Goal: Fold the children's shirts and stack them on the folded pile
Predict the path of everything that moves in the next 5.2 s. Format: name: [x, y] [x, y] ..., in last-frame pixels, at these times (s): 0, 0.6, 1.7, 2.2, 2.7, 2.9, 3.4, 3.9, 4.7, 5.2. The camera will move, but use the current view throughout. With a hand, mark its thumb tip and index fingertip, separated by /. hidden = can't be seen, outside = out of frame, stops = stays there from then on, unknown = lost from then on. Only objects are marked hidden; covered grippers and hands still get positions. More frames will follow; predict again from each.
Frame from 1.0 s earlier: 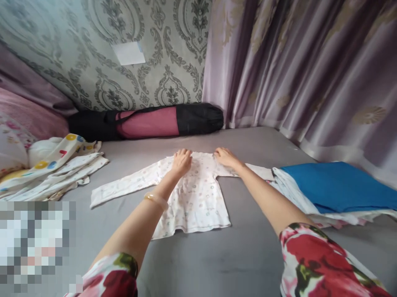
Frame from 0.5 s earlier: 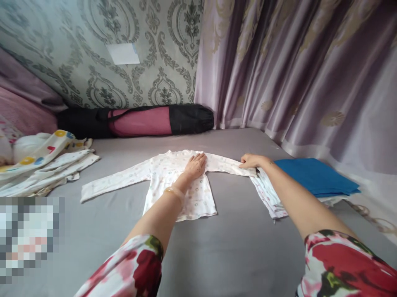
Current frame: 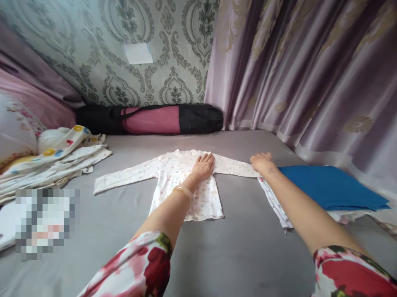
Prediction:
left hand: [213, 164]/[215, 158] [213, 163]/[214, 158] [150, 176]/[154, 175] [146, 174]/[148, 171] [154, 209]/[147, 216] [153, 210]/[145, 217] [147, 206]/[142, 202] [186, 185]/[188, 180] [179, 184]/[176, 174] [179, 191]/[177, 178]

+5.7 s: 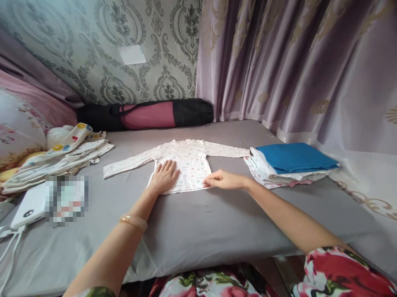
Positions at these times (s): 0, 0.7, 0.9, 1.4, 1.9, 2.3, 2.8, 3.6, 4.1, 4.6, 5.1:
left hand: [178, 171]/[175, 163] [178, 171]/[176, 163] [178, 171]/[176, 163] [178, 169]/[177, 165] [201, 152]/[204, 149] [207, 153]/[204, 144] [210, 155]/[205, 141] [172, 157]/[173, 149] [171, 159]/[171, 143] stops
right hand: [205, 182]/[202, 186] [246, 155]/[243, 153] [247, 157]/[244, 153] [246, 155]/[243, 150] [240, 147]/[241, 146] [238, 131]/[239, 131] [227, 124]/[230, 125] unknown

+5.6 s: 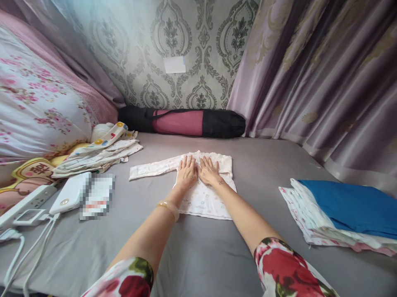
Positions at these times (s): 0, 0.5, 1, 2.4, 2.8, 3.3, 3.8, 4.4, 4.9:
left hand: [194, 169]/[195, 160] [197, 169]/[198, 162] [198, 169]/[198, 163] [199, 169]/[199, 164] [197, 169]/[196, 164] [194, 168]/[194, 163] [191, 167]/[192, 163] [191, 170]/[190, 158] [189, 165]/[186, 155]
right hand: [198, 166]/[199, 158] [201, 165]/[206, 157] [216, 165]/[224, 159] [210, 161]/[213, 154] [209, 160]/[211, 154] [199, 160]/[200, 152] [193, 161]/[193, 155] [191, 159]/[191, 154] [189, 152]/[187, 153]

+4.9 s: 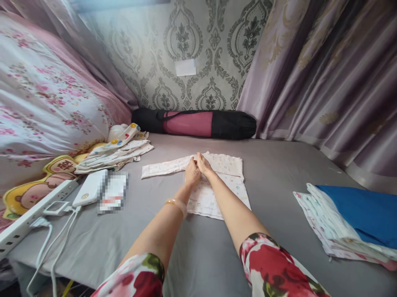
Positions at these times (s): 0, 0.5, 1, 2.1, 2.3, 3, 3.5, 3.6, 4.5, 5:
left hand: [199, 166]/[195, 156] [158, 163]/[155, 158] [151, 168]/[148, 165] [195, 143]/[197, 141] [196, 143]/[198, 140] [191, 168]/[192, 161] [192, 166]/[194, 164] [192, 166]/[194, 163] [204, 171]/[202, 158] [203, 166]/[200, 159]
right hand: [199, 153]/[196, 154] [191, 162]/[190, 157] [189, 164]/[192, 158] unknown

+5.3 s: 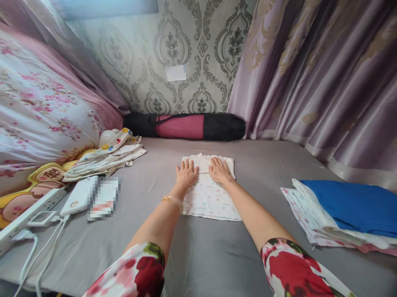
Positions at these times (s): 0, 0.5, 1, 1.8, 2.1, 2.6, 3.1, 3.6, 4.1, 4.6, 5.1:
left hand: [197, 168]/[192, 161] [197, 163]/[193, 162] [203, 165]/[202, 158] [202, 166]/[199, 160] [201, 165]/[198, 157] [199, 164]/[192, 157] [201, 165]/[197, 159] [205, 168]/[202, 162] [196, 184]/[200, 179] [177, 216]/[180, 212] [173, 206]/[175, 208]
right hand: [210, 166]/[211, 159] [215, 166]/[216, 159] [212, 166]/[212, 155] [210, 168]/[210, 160] [212, 166]/[212, 158] [217, 165]/[222, 158] [214, 166]/[213, 159] [209, 167]/[208, 161] [215, 188]/[213, 179] [240, 222]/[232, 216] [245, 217]/[233, 217]

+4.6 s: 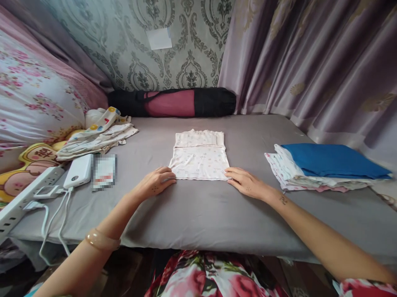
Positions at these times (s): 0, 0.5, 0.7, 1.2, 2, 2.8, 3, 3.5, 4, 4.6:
white patterned long-sleeved children's shirt: [199, 155] [199, 155] [200, 153] [200, 154] [201, 152] [203, 147] stops
left hand: [174, 180]/[177, 178] [171, 173]/[172, 175] [170, 168]/[172, 167] [172, 168]/[178, 167] [176, 150]/[175, 152] [179, 136]/[179, 138] [180, 136]/[180, 138] [179, 139]/[177, 142] [177, 155]/[173, 152] [197, 146]/[196, 138]
right hand: [229, 180]/[222, 177] [233, 176]/[223, 178] [233, 173]/[222, 172] [237, 168]/[223, 166] [231, 147]/[226, 146] [227, 136]/[227, 137] [227, 137]/[227, 137] [226, 138]/[226, 145] [226, 156]/[230, 161] [211, 143]/[208, 137]

